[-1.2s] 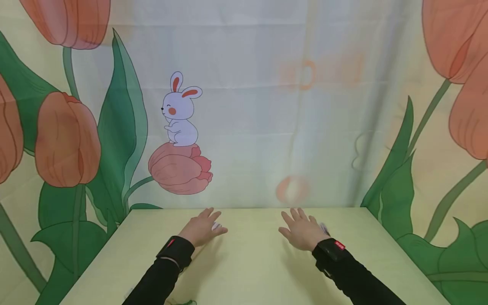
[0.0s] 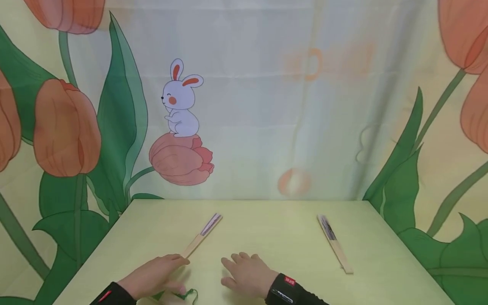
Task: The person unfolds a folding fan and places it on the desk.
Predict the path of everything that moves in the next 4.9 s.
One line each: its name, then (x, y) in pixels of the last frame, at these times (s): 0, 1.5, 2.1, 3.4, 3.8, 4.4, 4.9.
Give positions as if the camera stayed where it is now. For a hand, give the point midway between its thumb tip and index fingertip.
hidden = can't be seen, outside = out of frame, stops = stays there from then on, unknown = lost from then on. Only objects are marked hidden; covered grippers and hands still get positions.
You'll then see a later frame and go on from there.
green folding fan with tassel: (162, 296) (162, 291) (162, 291) (217, 241) (242, 200) (251, 183) (251, 185)
left hand: (190, 274) (174, 299) (175, 294) (223, 244) (240, 199) (250, 189) (251, 190)
right hand: (222, 267) (184, 295) (184, 296) (221, 248) (239, 218) (245, 198) (245, 199)

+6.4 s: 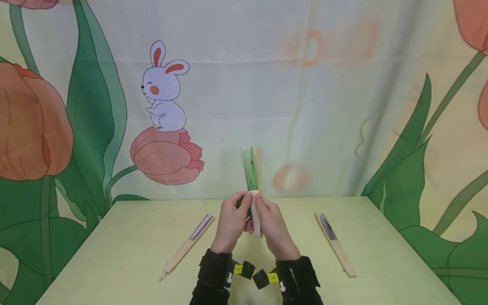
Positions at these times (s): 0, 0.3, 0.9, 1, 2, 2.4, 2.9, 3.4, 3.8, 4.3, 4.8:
green folding fan with tassel: (253, 185) (254, 184) (252, 183) (252, 184) (259, 180) (260, 176) (260, 174) (260, 173) (261, 171) (262, 169) (263, 167)
left hand: (253, 192) (252, 191) (251, 193) (251, 194) (251, 196) (248, 193) (247, 193) (244, 193) stops
right hand: (249, 196) (250, 195) (252, 195) (252, 196) (268, 200) (272, 199) (273, 197) (274, 194) (277, 194) (279, 192) (280, 190)

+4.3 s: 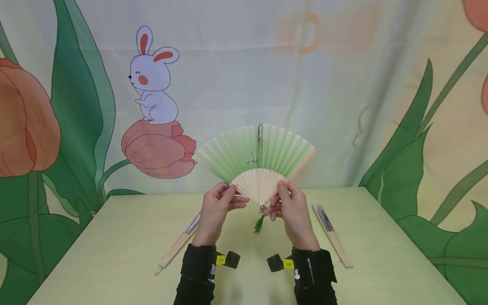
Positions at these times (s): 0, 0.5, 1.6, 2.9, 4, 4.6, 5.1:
green folding fan with tassel: (257, 163) (257, 161) (259, 161) (261, 155) (259, 151) (256, 151) (224, 154)
left hand: (237, 188) (238, 185) (239, 185) (236, 183) (232, 179) (228, 179) (188, 177)
right hand: (275, 186) (276, 184) (281, 181) (285, 180) (283, 178) (280, 179) (249, 182)

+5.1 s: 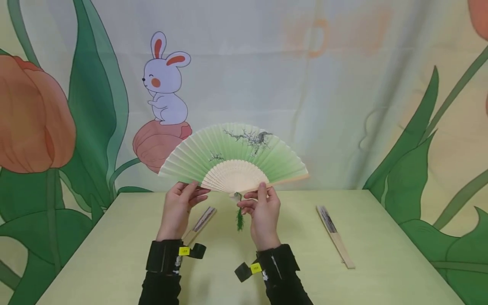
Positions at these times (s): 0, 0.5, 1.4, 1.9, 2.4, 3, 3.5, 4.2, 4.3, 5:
green folding fan with tassel: (234, 157) (171, 183) (135, 227) (134, 231) stops
white folding fan with red blossoms: (192, 235) (192, 235) (192, 235) (192, 235) (192, 235) (189, 239) (190, 236) (198, 235) (201, 234) (237, 215)
left hand: (199, 178) (118, 209) (86, 269) (85, 275) (86, 273) (165, 234) (194, 234) (201, 231) (203, 230) (238, 214)
right hand: (258, 183) (201, 194) (167, 220) (176, 213) (183, 213) (204, 211) (205, 216) (207, 225) (208, 226) (236, 211)

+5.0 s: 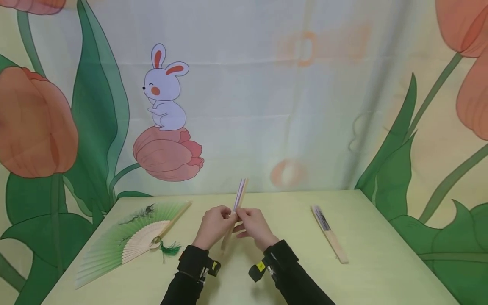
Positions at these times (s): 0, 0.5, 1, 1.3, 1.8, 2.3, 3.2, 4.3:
white folding fan with red blossoms: (234, 213) (258, 200) (263, 199) (257, 198) (256, 195) (255, 195) (255, 191) (254, 182)
left hand: (235, 213) (256, 200) (259, 198) (254, 197) (252, 194) (251, 193) (250, 192) (241, 188)
right hand: (234, 211) (257, 196) (262, 195) (258, 195) (256, 192) (255, 192) (259, 189) (268, 186)

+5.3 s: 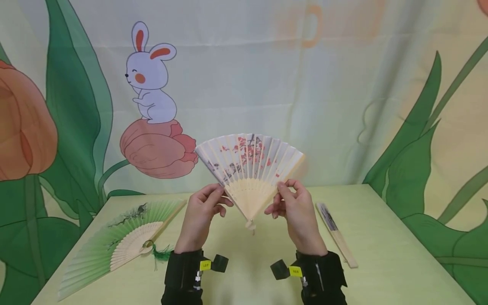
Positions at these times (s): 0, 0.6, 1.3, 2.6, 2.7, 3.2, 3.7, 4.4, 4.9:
white folding fan with red blossoms: (251, 173) (250, 171) (250, 168) (254, 159) (255, 158) (258, 160) (259, 159) (250, 178) (234, 194)
left hand: (226, 186) (224, 187) (222, 187) (224, 186) (224, 187) (227, 188) (210, 183) (184, 205) (172, 223)
right hand: (277, 184) (280, 183) (282, 182) (295, 178) (296, 179) (300, 179) (301, 178) (286, 189) (270, 199)

